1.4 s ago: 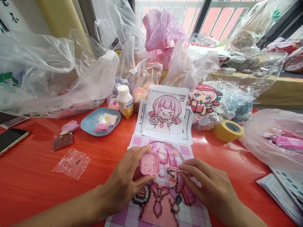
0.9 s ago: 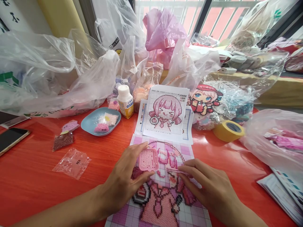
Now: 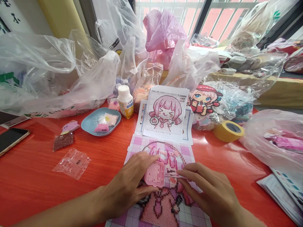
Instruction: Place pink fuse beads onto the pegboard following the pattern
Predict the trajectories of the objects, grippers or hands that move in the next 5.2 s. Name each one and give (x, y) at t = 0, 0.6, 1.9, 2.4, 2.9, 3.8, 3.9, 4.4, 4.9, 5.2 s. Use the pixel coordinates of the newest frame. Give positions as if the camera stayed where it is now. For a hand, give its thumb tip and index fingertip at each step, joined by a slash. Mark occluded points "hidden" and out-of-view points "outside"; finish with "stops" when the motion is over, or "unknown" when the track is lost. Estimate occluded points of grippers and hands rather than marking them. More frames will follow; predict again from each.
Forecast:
small pink bead tray: (155, 174) (156, 177) (146, 156) (146, 157) (148, 161) (158, 181) (158, 181) (158, 181) (156, 178) (150, 163)
pink tweezers: (176, 176) (174, 181) (178, 169) (177, 169) (178, 168) (174, 178) (174, 178) (175, 178) (177, 175) (180, 168)
left hand: (157, 189)/(158, 158) (158, 193)/(161, 161) (149, 167)/(141, 140) (149, 166)/(142, 140) (151, 171)/(146, 144) (160, 204)/(163, 164) (160, 203)/(163, 164) (159, 200)/(163, 163) (158, 196)/(161, 161) (151, 175)/(148, 147)
right hand: (183, 177)/(179, 173) (181, 182)/(175, 177) (184, 171)/(182, 168) (184, 172)/(181, 168) (184, 171)/(181, 167) (181, 180)/(176, 175) (182, 180)/(176, 175) (181, 180)/(175, 175) (184, 177)/(179, 172) (187, 170)/(183, 167)

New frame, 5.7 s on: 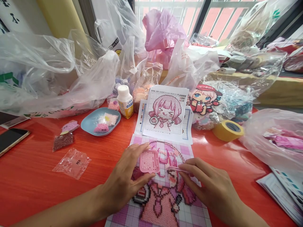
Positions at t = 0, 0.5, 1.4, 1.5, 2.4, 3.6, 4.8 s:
small pink bead tray: (150, 162) (150, 163) (154, 174) (155, 175) (158, 181) (151, 166) (151, 167)
left hand: (151, 172)/(148, 146) (151, 173)/(148, 146) (156, 192)/(154, 154) (158, 195)/(156, 156) (158, 203)/(161, 162) (153, 179)/(151, 148) (154, 180)/(151, 150)

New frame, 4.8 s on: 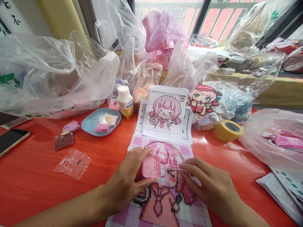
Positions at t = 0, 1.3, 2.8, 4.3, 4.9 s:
small pink bead tray: (151, 166) (157, 180) (157, 180) (152, 168) (152, 168)
pink tweezers: (178, 168) (176, 174) (175, 178) (179, 169) (178, 169)
left hand: (154, 180)/(151, 150) (160, 203)/(160, 162) (159, 202)/(161, 161) (154, 182)/(152, 152) (154, 182)/(152, 152)
right hand: (184, 171)/(181, 168) (183, 178)/(176, 171) (182, 180)/(175, 174) (185, 172)/(182, 169) (184, 172)/(181, 169)

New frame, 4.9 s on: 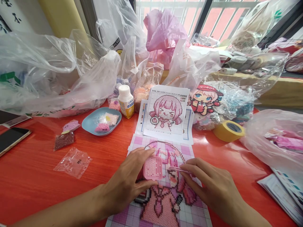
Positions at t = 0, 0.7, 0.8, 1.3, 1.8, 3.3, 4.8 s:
small pink bead tray: (153, 168) (153, 169) (153, 169) (153, 169) (153, 171) (158, 180) (153, 169)
pink tweezers: (179, 169) (179, 169) (179, 169) (179, 170) (180, 169) (176, 175) (182, 169)
left hand: (155, 182)/(153, 152) (154, 183)/(153, 152) (155, 183)/(154, 153) (154, 183)/(153, 153) (156, 187)/(155, 153) (161, 205)/(161, 160) (155, 183)/(154, 152)
right hand: (185, 173)/(181, 169) (186, 172)/(182, 169) (186, 173)/(182, 169) (186, 173)/(182, 169) (186, 172)/(183, 168) (184, 178)/(175, 171) (188, 171)/(185, 169)

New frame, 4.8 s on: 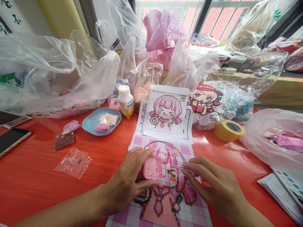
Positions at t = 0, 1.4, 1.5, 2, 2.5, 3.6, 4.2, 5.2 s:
small pink bead tray: (153, 168) (153, 170) (153, 170) (153, 168) (156, 175) (156, 174) (152, 165) (152, 165)
pink tweezers: (182, 168) (178, 170) (178, 170) (179, 169) (178, 170) stops
left hand: (155, 183)/(154, 152) (157, 183)/(156, 152) (157, 183)/(156, 152) (157, 182)/(155, 152) (159, 198)/(157, 157) (159, 195)/(158, 156) (155, 178)/(152, 147) (156, 179)/(152, 148)

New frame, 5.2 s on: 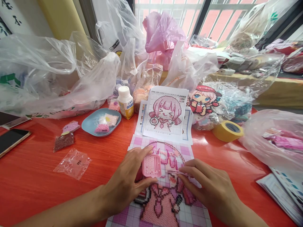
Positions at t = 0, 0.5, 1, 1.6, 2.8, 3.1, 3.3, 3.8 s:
small pink bead tray: (151, 166) (152, 167) (155, 174) (156, 176) (153, 169) stops
left hand: (155, 179)/(152, 148) (155, 181)/(152, 150) (158, 191)/(158, 157) (159, 195)/(160, 161) (155, 183)/(153, 152) (156, 183)/(154, 152) (156, 183)/(154, 151) (155, 185)/(154, 153)

